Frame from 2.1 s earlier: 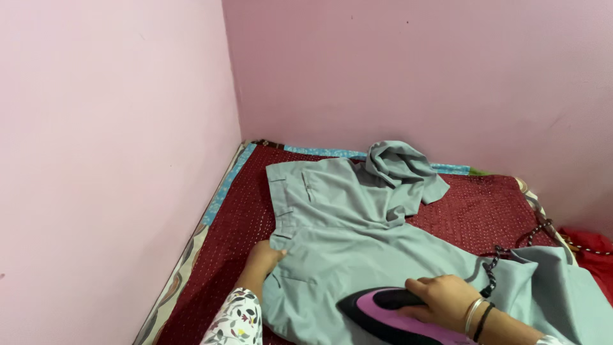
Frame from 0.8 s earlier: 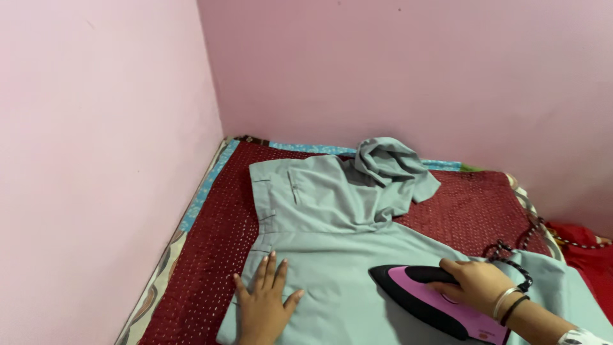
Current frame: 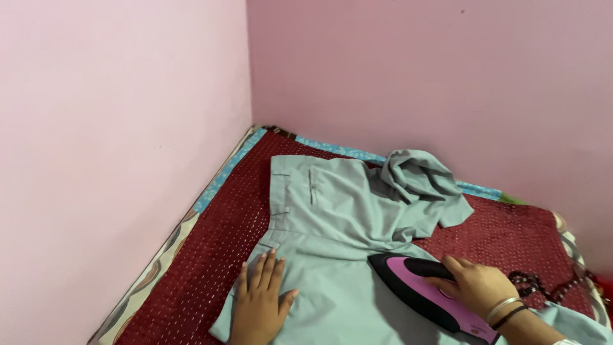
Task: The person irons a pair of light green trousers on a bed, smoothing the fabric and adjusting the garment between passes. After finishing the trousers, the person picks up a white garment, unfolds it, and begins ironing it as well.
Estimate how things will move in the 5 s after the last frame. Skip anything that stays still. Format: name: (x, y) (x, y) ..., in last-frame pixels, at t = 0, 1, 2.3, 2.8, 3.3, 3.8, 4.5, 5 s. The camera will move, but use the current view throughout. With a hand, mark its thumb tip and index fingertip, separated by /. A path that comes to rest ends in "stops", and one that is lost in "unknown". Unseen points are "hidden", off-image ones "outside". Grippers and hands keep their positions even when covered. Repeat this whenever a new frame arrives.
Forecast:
pink and black iron: (431, 296) (371, 285) (323, 315) outside outside outside outside (391, 308)
light green trousers: (354, 255) (354, 255) (339, 263) (335, 269) (344, 269) (360, 270) stops
left hand: (295, 291)/(279, 258) (298, 291)/(276, 256) (241, 289)/(237, 289) (238, 293)/(237, 290) (233, 295)/(232, 296) (298, 301)/(290, 268) (313, 321)/(289, 279) (310, 321)/(292, 279)
right hand: (425, 280)/(444, 266) (367, 272)/(382, 254) (316, 291)/(343, 281) outside/(326, 339) outside outside outside (391, 296)/(405, 277)

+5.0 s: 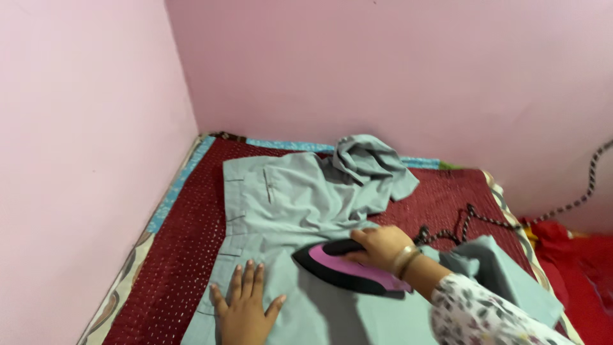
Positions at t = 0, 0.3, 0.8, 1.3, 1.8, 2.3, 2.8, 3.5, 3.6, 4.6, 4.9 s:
pink and black iron: (351, 267) (377, 261) (312, 255) (340, 254) (411, 317) outside (428, 274) (424, 265) (433, 258) (497, 179) (480, 191)
left hand: (283, 297)/(261, 264) (277, 294)/(250, 263) (269, 291)/(231, 257) (269, 299)/(250, 271) (274, 300)/(250, 273) (314, 298)/(294, 269) (333, 319)/(315, 284) (330, 315)/(311, 281) (327, 313)/(310, 279) (345, 267)/(327, 248) (339, 277)/(327, 251)
right hand: (349, 257)/(359, 239) (375, 250)/(384, 230) (302, 242)/(316, 226) (330, 237)/(346, 227) (409, 303)/(425, 290) outside/(430, 334) (419, 247)/(441, 242) (414, 230)/(436, 229) (424, 223)/(445, 224) (524, 192)/(525, 181) (492, 210)/(497, 193)

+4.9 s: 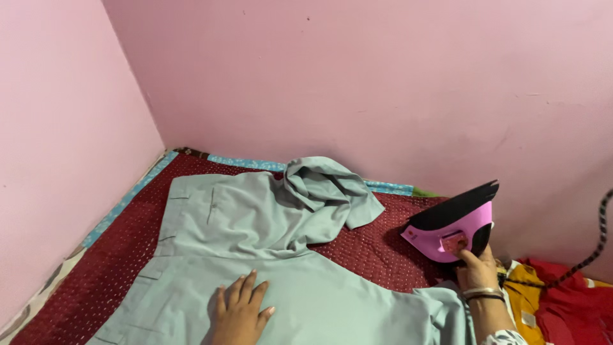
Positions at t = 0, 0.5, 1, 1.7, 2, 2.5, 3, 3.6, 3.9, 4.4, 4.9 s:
light green trousers: (270, 266) (270, 266) (266, 271) (244, 287) (187, 306) (160, 304) (174, 281) (145, 278) (158, 266) (199, 230) (259, 249)
left hand: (272, 313)/(266, 282) (204, 269)/(194, 259) (204, 239)/(182, 243) (164, 252)/(155, 224) (85, 243)/(63, 209) (220, 316)/(228, 293) (269, 323)/(266, 288) (170, 320)/(180, 292) (145, 304)/(165, 275) (110, 137)/(142, 127) (217, 284)/(230, 262)
right hand: (462, 250)/(470, 230) (380, 255)/(399, 233) (330, 254)/(341, 261) (298, 312)/(308, 287) outside/(222, 317) (282, 287)/(288, 289) (352, 239)/(353, 230) (372, 201)/(372, 199) (401, 205)/(405, 182) (484, 230)/(482, 216) (459, 318)/(466, 296)

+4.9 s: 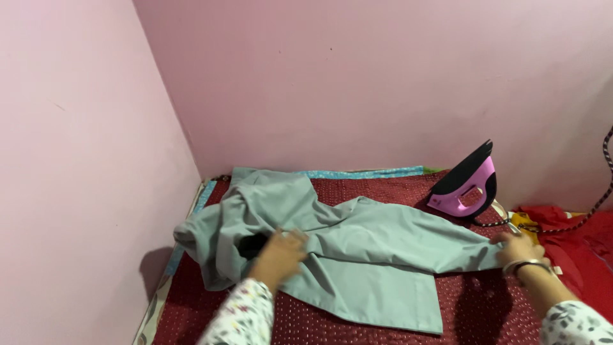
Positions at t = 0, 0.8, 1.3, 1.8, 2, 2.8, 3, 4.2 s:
light green trousers: (321, 240) (324, 245) (332, 242) (304, 227) (299, 237) (291, 245) (288, 234) (282, 182)
left hand: (298, 274)/(301, 255) (308, 296)/(300, 275) (302, 262)/(302, 252) (211, 256)/(207, 252) (157, 241)/(152, 238) (273, 272)/(277, 264) (265, 246)/(265, 244) (259, 187)/(267, 164)
right hand: (496, 252)/(494, 235) (366, 287)/(354, 268) (375, 273)/(384, 243) (369, 249)/(380, 228) (368, 256)/(369, 251) (506, 290)/(495, 280) (507, 259)/(505, 253) (588, 208)/(582, 198)

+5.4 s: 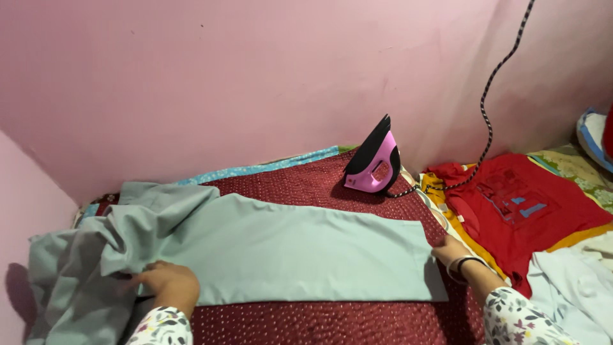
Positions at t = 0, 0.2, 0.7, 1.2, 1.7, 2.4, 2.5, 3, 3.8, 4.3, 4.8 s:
pink and black iron: (374, 162) (374, 162) (374, 162) (359, 157) (327, 264) (328, 278) (328, 260) (341, 273) (429, 272) (460, 231) (410, 210)
left hand: (181, 282)/(173, 278) (240, 254)/(241, 246) (321, 260)/(303, 235) (300, 267)/(288, 244) (255, 281)/(239, 261) (255, 283)/(240, 264) (254, 284)/(239, 262) (253, 286)/(238, 268) (327, 293)/(318, 263) (330, 288)/(321, 261) (326, 285)/(316, 258)
right hand: (428, 249)/(436, 244) (418, 234)/(427, 232) (394, 213)/(413, 193) (383, 174)/(386, 163) (350, 263)/(359, 244) (359, 279)/(370, 256) (353, 253)/(368, 233) (365, 267)/(380, 254) (438, 284)/(446, 263) (447, 233)/(455, 224) (393, 203)/(411, 196)

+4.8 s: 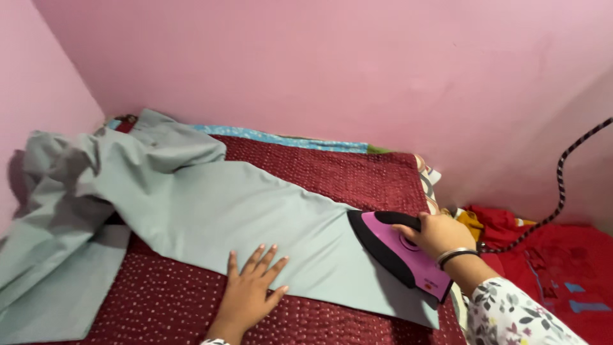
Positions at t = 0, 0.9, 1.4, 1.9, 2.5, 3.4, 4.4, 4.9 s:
pink and black iron: (400, 251) (349, 240) (301, 203) (261, 252) (240, 253) (223, 248) (195, 217) (293, 221)
left hand: (285, 288)/(287, 255) (221, 252)/(206, 228) (192, 251)/(182, 229) (192, 251)/(182, 228) (182, 246)/(172, 224) (173, 246)/(160, 224) (157, 233)/(139, 216) (212, 237)/(194, 211)
right hand: (396, 230)/(423, 230) (341, 223)/(368, 220) (296, 184)/(320, 191) (259, 247)/(284, 229) (241, 248)/(263, 229) (222, 242)/(248, 225) (185, 210)/(216, 200) (289, 205)/(316, 198)

